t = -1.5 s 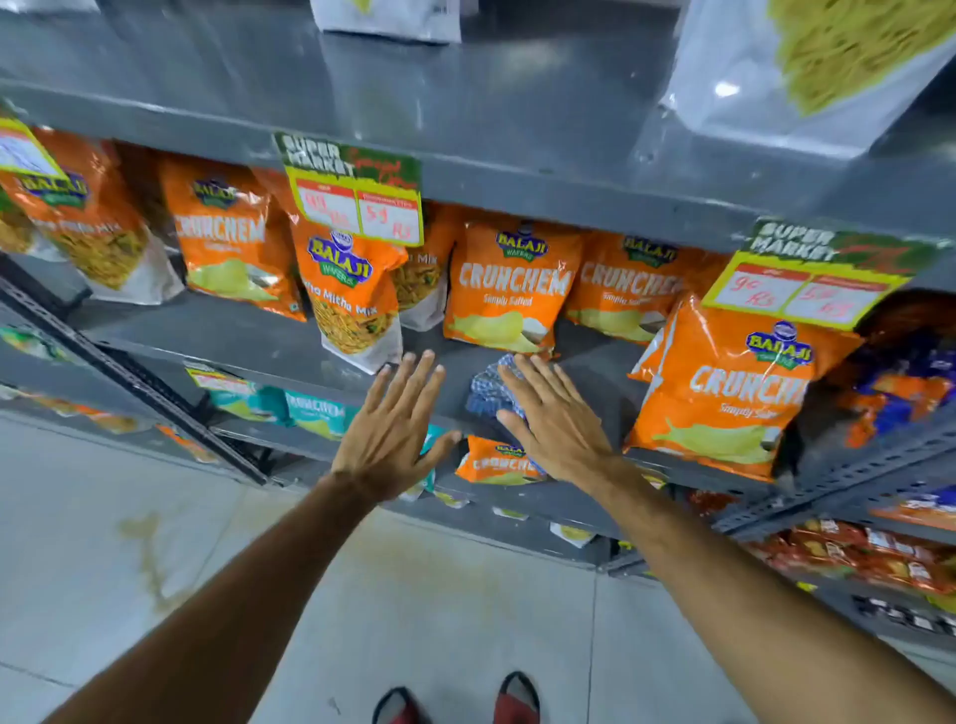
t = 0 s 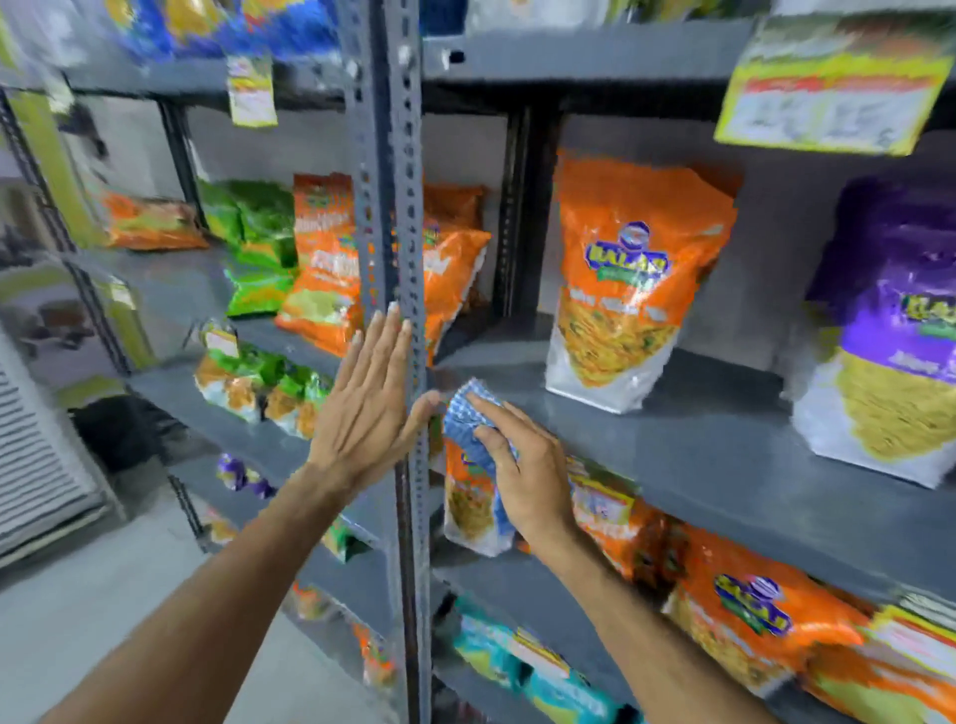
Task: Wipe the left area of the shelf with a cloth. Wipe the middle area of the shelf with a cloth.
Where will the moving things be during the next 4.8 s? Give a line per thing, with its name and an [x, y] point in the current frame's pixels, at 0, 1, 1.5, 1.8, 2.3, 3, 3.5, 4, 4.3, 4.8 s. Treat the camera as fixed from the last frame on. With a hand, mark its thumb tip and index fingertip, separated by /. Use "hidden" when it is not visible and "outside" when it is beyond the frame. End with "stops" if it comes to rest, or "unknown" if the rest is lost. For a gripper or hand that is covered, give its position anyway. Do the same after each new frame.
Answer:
blue checkered cloth: [472, 425] [516, 351] [505, 330] [528, 346] [475, 417] [524, 408] [616, 457] [723, 387] [700, 363] [717, 482]
left hand: [433, 390]/[400, 322] [433, 279]/[406, 222] [433, 280]/[407, 223] [434, 282]/[409, 225] [433, 281]/[407, 224] [449, 325]/[445, 270] [582, 444]/[557, 379] [597, 452]/[550, 393] stops
right hand: [485, 429]/[473, 399] [503, 322]/[513, 325] [508, 297]/[509, 295] [521, 328]/[530, 330] [476, 376]/[459, 350] [444, 392]/[445, 383] [610, 451]/[601, 416] [727, 347]/[728, 342] [685, 347]/[689, 344] [700, 468]/[674, 438]

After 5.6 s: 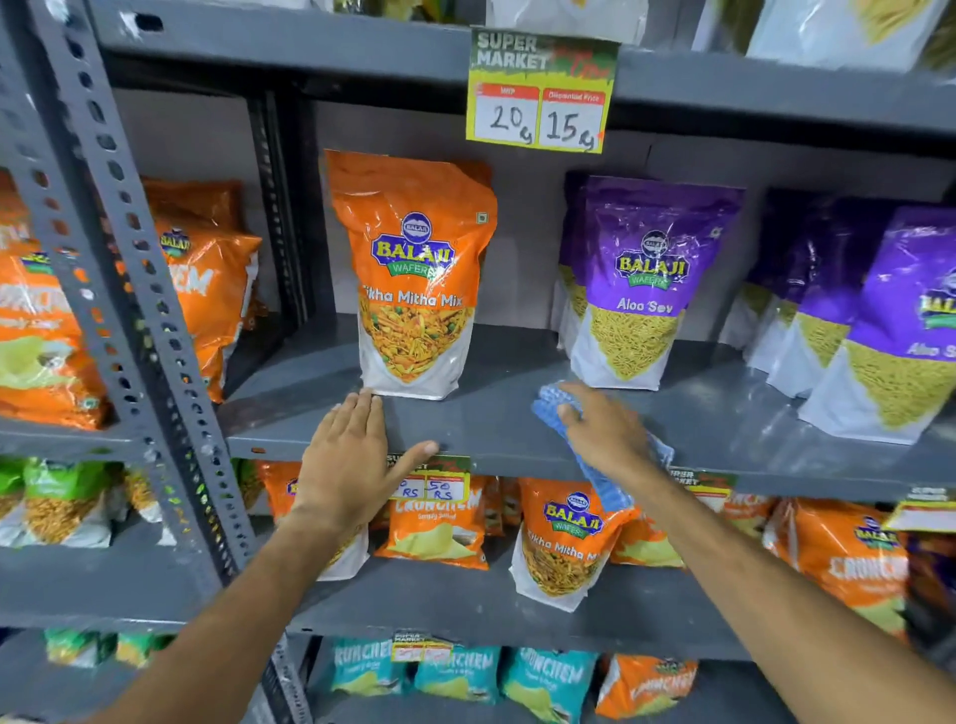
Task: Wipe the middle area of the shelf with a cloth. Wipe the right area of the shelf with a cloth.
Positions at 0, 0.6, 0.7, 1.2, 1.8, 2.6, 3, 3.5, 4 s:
blue checkered cloth: [580, 440] [579, 454] [619, 457] [729, 386] [708, 387] [590, 440] [546, 396] [608, 425] [682, 444]
left hand: [430, 440]/[372, 396] [509, 473]/[466, 409] [554, 470]/[509, 402] [613, 472]/[554, 387] [612, 472]/[556, 390] [580, 469]/[520, 392] [576, 469]/[522, 391] [577, 471]/[523, 392] [583, 473]/[523, 393]
right hand: [567, 404]/[562, 385] [562, 422]/[555, 397] [597, 423]/[592, 401] [726, 350]/[723, 346] [681, 354]/[677, 356] [580, 406]/[567, 384] [550, 387]/[530, 369] [603, 410]/[586, 391] [669, 412]/[650, 384]

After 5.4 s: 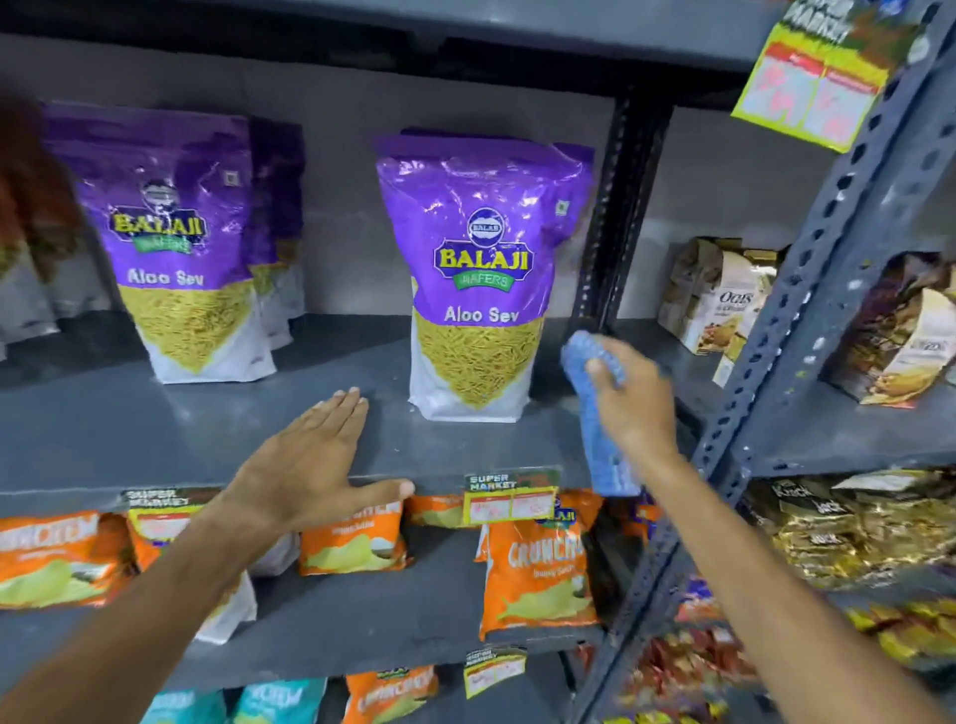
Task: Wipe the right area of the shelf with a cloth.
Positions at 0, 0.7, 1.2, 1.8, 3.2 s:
blue checkered cloth: [597, 415] [585, 375] [591, 455] [489, 451] [336, 634]
left hand: [405, 485]/[362, 388] [406, 483]/[366, 387] [407, 484]/[363, 390] [391, 494]/[358, 393] [283, 695]/[259, 624]
right hand: [593, 363]/[591, 342] [541, 336]/[528, 329] [578, 427]/[557, 402] [489, 471]/[499, 418] [334, 627]/[315, 598]

